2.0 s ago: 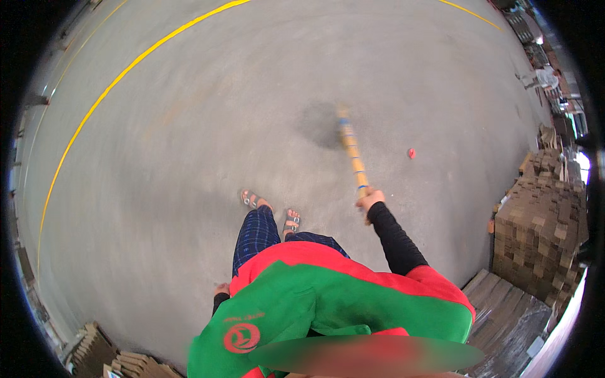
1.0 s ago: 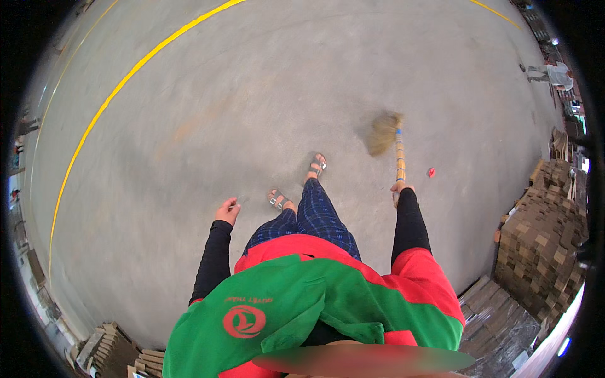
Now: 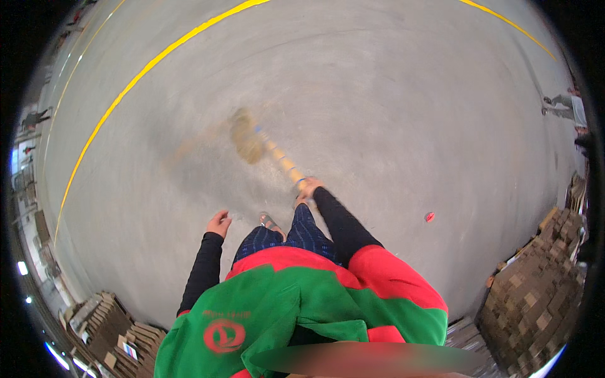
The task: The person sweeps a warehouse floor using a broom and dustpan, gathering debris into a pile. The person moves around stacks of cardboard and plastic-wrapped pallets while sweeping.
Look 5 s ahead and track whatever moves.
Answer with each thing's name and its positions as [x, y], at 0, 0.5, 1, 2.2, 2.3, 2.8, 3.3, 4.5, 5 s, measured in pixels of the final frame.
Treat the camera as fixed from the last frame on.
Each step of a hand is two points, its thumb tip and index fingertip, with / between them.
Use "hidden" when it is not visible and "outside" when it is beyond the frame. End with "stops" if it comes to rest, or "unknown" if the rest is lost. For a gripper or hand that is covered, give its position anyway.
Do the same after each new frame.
straw broom with yellow handle: [271, 148] [419, 152] [349, 113] [431, 107] [422, 92] [450, 98] [464, 81] outside outside
left hand: [229, 219]/[226, 212] [227, 236]/[225, 234] [244, 219]/[240, 221] [266, 80]/[264, 81] [277, 85]/[275, 87] [308, 55]/[305, 56] [316, 74]/[315, 73] [283, 25]/[281, 27] [267, 25]/[265, 27]
right hand: [302, 198]/[307, 185] [413, 198]/[416, 193] [376, 190]/[378, 173] [404, 140]/[416, 143] [404, 138]/[415, 138] [443, 130]/[446, 134] [452, 112]/[457, 115] [379, 2]/[374, 1] [377, 9]/[377, 12]

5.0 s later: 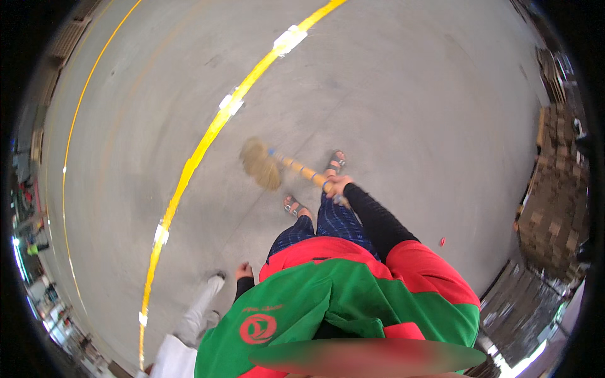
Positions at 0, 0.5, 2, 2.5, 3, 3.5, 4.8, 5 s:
straw broom with yellow handle: [291, 163] [436, 98] [419, 58] [454, 85] [372, 111] [456, 92] [481, 148] [494, 148]
left hand: [249, 264]/[247, 261] [257, 178]/[254, 169] [328, 35]/[324, 35] [383, 33]/[380, 32] [430, 46]/[429, 48] [408, 17]/[406, 18] [460, 90]/[458, 91] [470, 98]/[468, 98]
right hand: [330, 196]/[329, 187] [418, 122]/[419, 124] [425, 97]/[426, 96] [427, 109]/[430, 114] [355, 76]/[348, 75] [430, 58]/[429, 60] [459, 125]/[458, 128] [468, 137]/[467, 141]

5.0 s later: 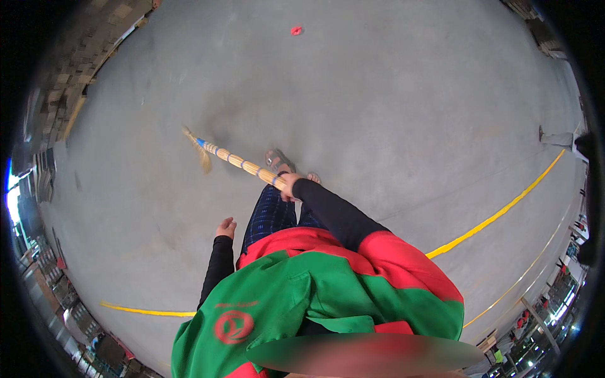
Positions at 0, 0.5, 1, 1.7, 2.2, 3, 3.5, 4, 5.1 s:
straw broom with yellow handle: [230, 158] [384, 103] [224, 79] [377, 6] [246, 16] outside outside outside outside
small red scrap: [297, 31] [297, 31] [297, 31] [297, 31] [219, 53] [136, 138] stops
left hand: [235, 223]/[233, 220] [223, 159]/[222, 157] [216, 151]/[216, 151] [244, 92]/[243, 92] [246, 96]/[244, 100] [259, 12]/[258, 15] [264, 11]/[262, 15] outside/[259, 3] outside
right hand: [286, 197]/[286, 190] [360, 160]/[369, 157] [250, 119]/[251, 117] [377, 40]/[382, 39] [285, 37]/[286, 37] [390, 1]/[392, 2] outside outside outside

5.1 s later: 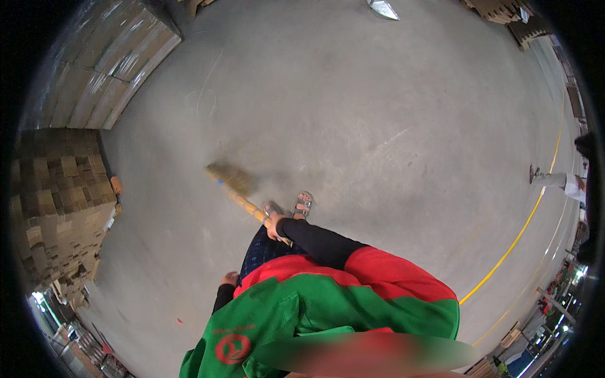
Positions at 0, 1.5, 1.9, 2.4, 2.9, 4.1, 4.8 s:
straw broom with yellow handle: [238, 198] [186, 97] outside outside [198, 26] outside outside
left hand: [238, 273]/[236, 272] [214, 179]/[216, 180] [226, 94]/[224, 99] [242, 125]/[241, 134] [236, 91]/[236, 98] outside/[261, 4] [241, 14]/[245, 20]
right hand: [276, 236]/[276, 229] [233, 101]/[235, 102] [318, 12]/[316, 10] [290, 2]/[293, 2] [248, 13]/[244, 16] outside outside

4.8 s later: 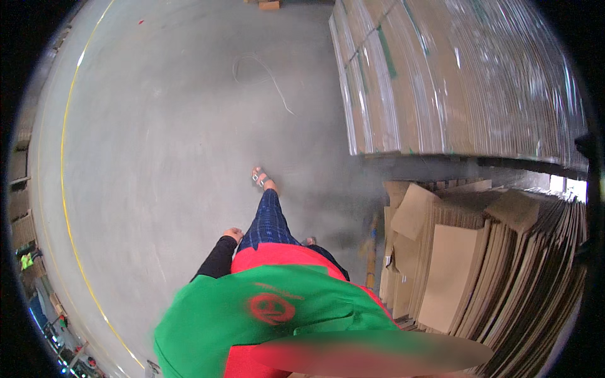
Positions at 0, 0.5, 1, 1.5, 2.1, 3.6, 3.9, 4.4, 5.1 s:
straw broom with yellow handle: [372, 253] [292, 117] [244, 35] [283, 48] [318, 82] [311, 77] [305, 73] [324, 81] [340, 69]
thin white plastic strap: [265, 66] [265, 66] [265, 66] [265, 66] [265, 66] [257, 107] [269, 77] [281, 56] [385, 102]
left hand: [242, 233]/[239, 231] [208, 219]/[207, 217] [241, 218]/[240, 219] [251, 187]/[250, 190] [256, 116]/[254, 119] [276, 118]/[274, 126] [263, 76]/[266, 79] [274, 47]/[270, 49] [382, 75]/[380, 74]
right hand: [365, 302]/[367, 302] [282, 147]/[284, 149] [276, 77]/[277, 75] [295, 73]/[296, 74] [325, 128]/[331, 126] [315, 132]/[321, 130] [315, 127]/[325, 126] [287, 118]/[296, 122] [272, 36]/[273, 42]

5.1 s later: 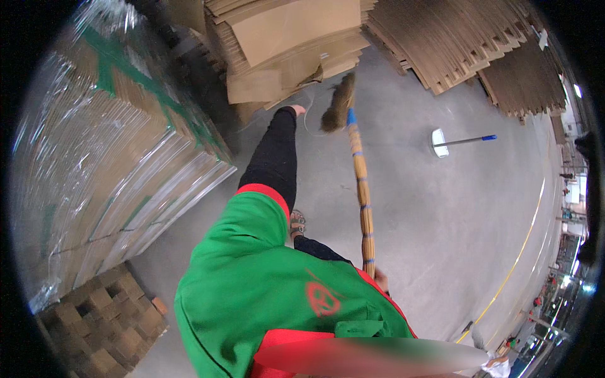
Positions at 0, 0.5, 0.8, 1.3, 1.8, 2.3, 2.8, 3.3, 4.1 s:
straw broom with yellow handle: [359, 165] [426, 134] [395, 149] [274, 206] [190, 311] [145, 286] [166, 331] [114, 309] [137, 321]
thin white plastic strap: [310, 102] [296, 105] [296, 105] [296, 105] hidden hidden hidden hidden hidden
left hand: [305, 111]/[295, 116] [230, 266]/[228, 267] [250, 271]/[246, 269] [279, 306]/[279, 307] [262, 316]/[265, 315] [276, 310]/[281, 307] [237, 296]/[245, 294] [213, 322]/[216, 320] [202, 312]/[207, 308]
right hand: [364, 274]/[367, 267] [457, 205]/[443, 192] [435, 226]/[435, 218] [297, 221]/[299, 219] [210, 301]/[209, 298] [154, 270]/[152, 265] [160, 309]/[163, 310] [115, 305]/[117, 302] [137, 315]/[136, 313]

